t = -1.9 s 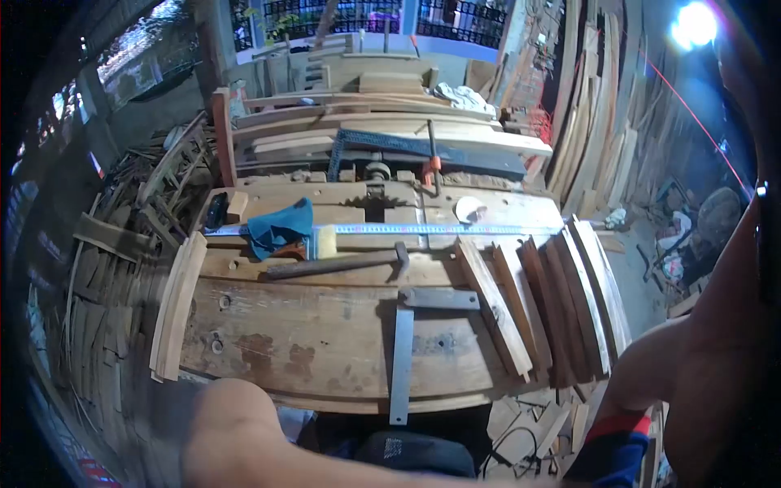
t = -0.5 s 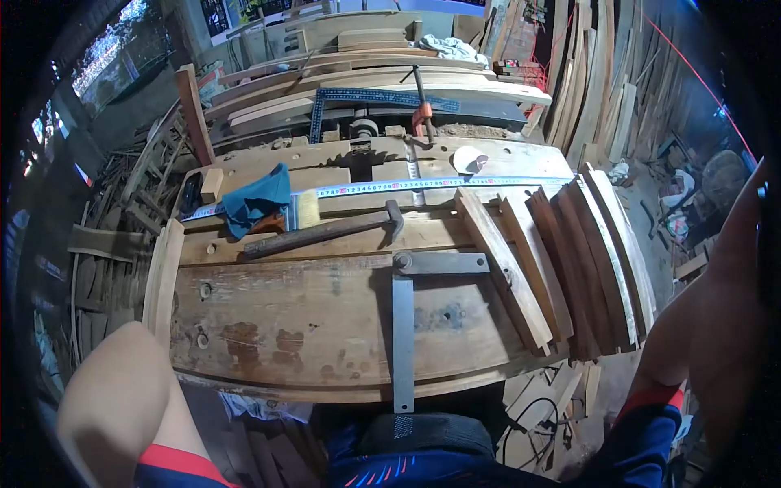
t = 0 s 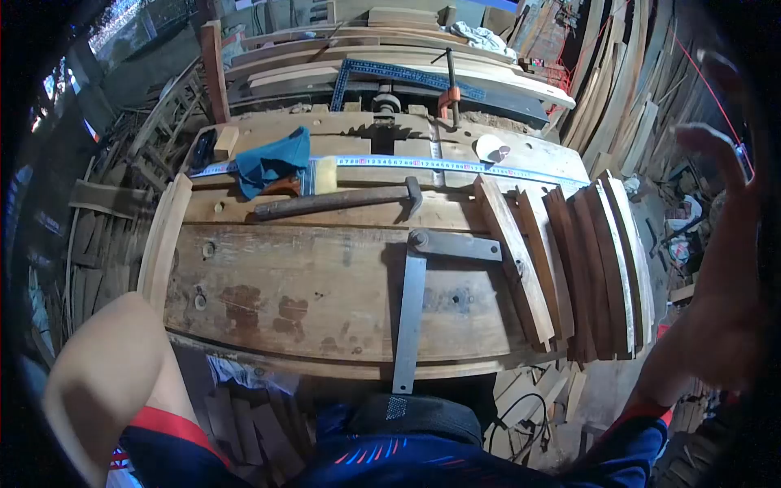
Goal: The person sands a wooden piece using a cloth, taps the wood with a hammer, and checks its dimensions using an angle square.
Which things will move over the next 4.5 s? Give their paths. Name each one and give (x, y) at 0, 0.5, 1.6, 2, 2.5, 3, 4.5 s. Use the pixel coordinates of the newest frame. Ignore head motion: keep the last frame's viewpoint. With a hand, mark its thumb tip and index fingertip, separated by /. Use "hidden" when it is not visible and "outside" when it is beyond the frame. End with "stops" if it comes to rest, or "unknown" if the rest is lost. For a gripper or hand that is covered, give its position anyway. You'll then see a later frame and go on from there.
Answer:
metal angle square: (412, 296) (412, 296) (403, 318) (377, 325) (405, 329) (406, 321) (426, 305)
light wooden piece with a knot: (517, 260) (517, 260) (507, 253) (500, 272) (499, 276) (474, 270) (450, 251)
left hand: (383, 437)/(437, 288) (258, 262)/(296, 210) (418, 273)/(408, 246) (403, 270)/(391, 236) (430, 282)/(419, 249) (429, 272)/(423, 242) (434, 255)/(434, 210)

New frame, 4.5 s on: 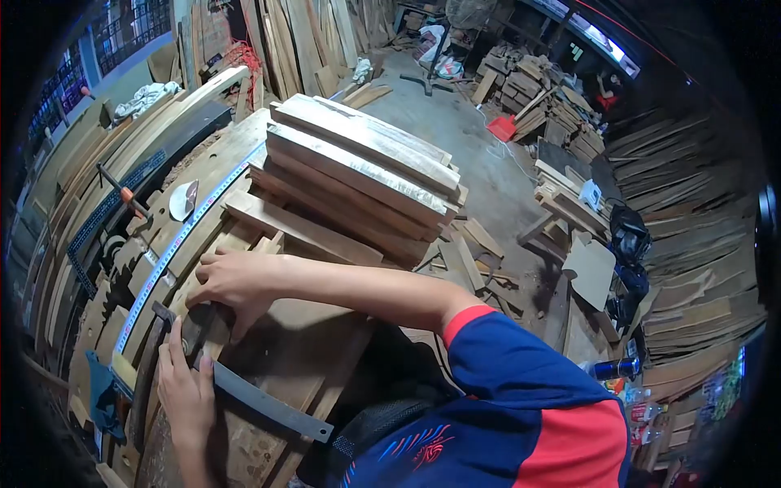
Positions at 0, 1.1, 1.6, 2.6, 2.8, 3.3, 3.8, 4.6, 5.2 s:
metal angle square: (244, 390) (236, 385) (232, 376) (221, 312) (216, 314) (226, 300) (246, 297) (223, 309) (201, 352)
light wooden piece with a knot: (220, 327) (216, 332) (226, 335) (228, 333) (222, 337) (215, 343) (221, 344) (229, 356) (230, 353)
left hand: (206, 354)/(174, 320) (203, 369)/(165, 336) (184, 368)/(180, 359) (210, 382)/(175, 345) (202, 386)/(165, 346) (187, 396)/(159, 361) (190, 392)/(167, 375) (272, 403)/(233, 391) (284, 395)/(243, 387)
right hand: (240, 340)/(195, 306) (239, 339)/(195, 300) (231, 312)/(221, 276) (275, 322)/(255, 259) (273, 314)/(255, 256) (276, 298)/(263, 244) (298, 290)/(287, 242) (279, 317)/(272, 271) (253, 357)/(236, 304)

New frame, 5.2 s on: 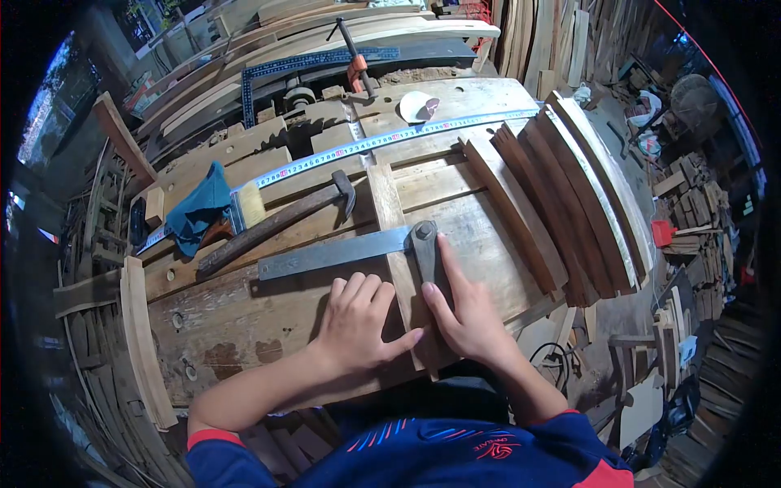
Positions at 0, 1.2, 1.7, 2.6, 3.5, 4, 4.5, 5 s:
metal angle square: (364, 246) (363, 247) (363, 247) (365, 246) (369, 216) (369, 229) stops
right hand: (428, 289)/(444, 233) (428, 289)/(446, 234) (427, 290)/(447, 234) (482, 304)/(431, 262) (431, 162)/(422, 178) (422, 173)/(424, 196) (419, 178)/(422, 189) (418, 182)/(423, 162)

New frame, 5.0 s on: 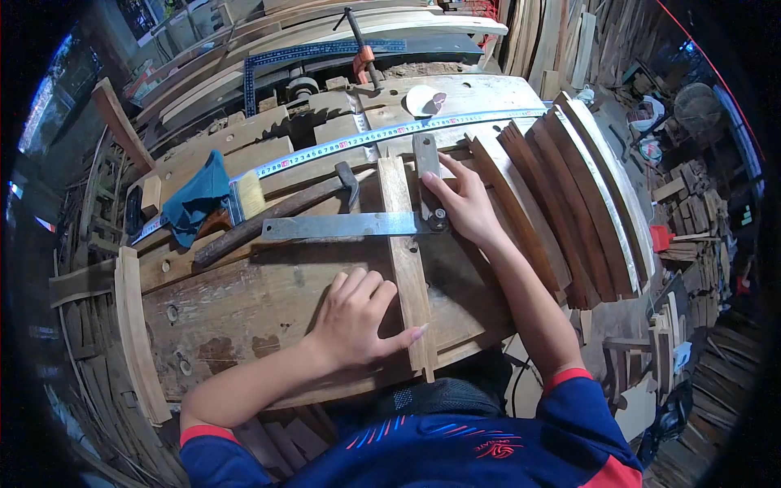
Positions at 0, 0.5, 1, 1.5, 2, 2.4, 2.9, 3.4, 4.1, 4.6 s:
metal angle square: (372, 224) (371, 227) (371, 229) (379, 218) (320, 323) (230, 349) (221, 334) (215, 346) stops
claw hammer: (275, 215) (275, 215) (275, 215) (275, 215) (275, 215) (270, 220) (273, 220) (489, 209) (494, 246) (449, 259)
light wooden piece with a knot: (408, 265) (408, 265) (407, 266) (407, 271) (409, 289) (409, 289) (409, 289) (383, 266) (373, 242) (376, 243)
left hand: (422, 335)/(384, 302) (421, 334)/(383, 303) (421, 334)/(384, 301) (420, 330)/(387, 300) (297, 346)/(281, 321) (240, 363)/(218, 359) (229, 337)/(210, 334) (387, 301)/(362, 262) (360, 270)/(343, 239) (360, 274)/(340, 242)
right hand: (424, 177)/(428, 157) (423, 177)/(426, 157) (422, 178)/(426, 158) (438, 167)/(440, 148) (327, 247)/(327, 214) (270, 214)/(304, 221) (301, 156)/(304, 165) (477, 210)/(465, 189) (497, 265)/(508, 265) (454, 280)/(472, 278)

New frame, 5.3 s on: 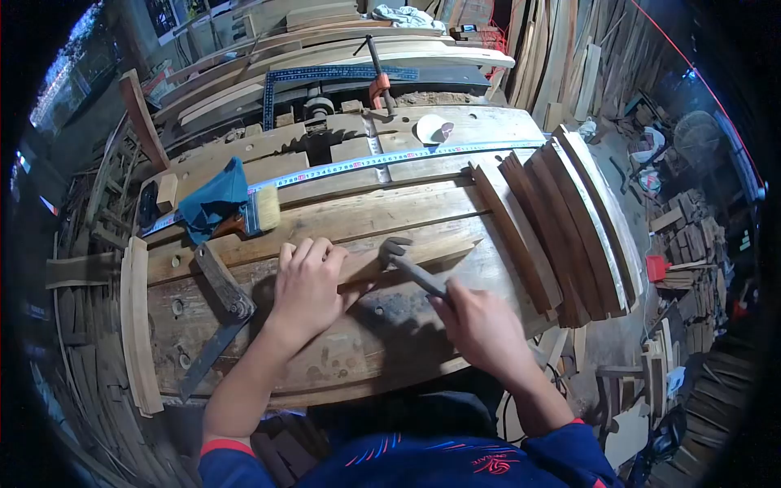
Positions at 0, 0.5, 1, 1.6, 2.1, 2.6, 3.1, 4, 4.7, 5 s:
claw hammer: (430, 283) (521, 254) (483, 272) (440, 278) (425, 273) (355, 319) (320, 333) (326, 341) (331, 346) (365, 335)
left hand: (359, 288)/(343, 259) (350, 280)/(342, 250) (355, 283)/(337, 255) (351, 282)/(336, 255) (366, 277)/(329, 228) (346, 372)/(370, 389) (330, 377)/(346, 389) (338, 386)/(353, 397) (345, 394)/(360, 404) (373, 390)/(384, 403)
right hand: (436, 301)/(457, 304) (521, 267)/(524, 278) (486, 284)/(500, 296) (440, 293)/(463, 301) (437, 279)/(421, 302) (409, 281)/(421, 245) (439, 252)/(443, 227) (442, 252)/(448, 230) (441, 273)/(447, 238) (441, 275)/(445, 239)

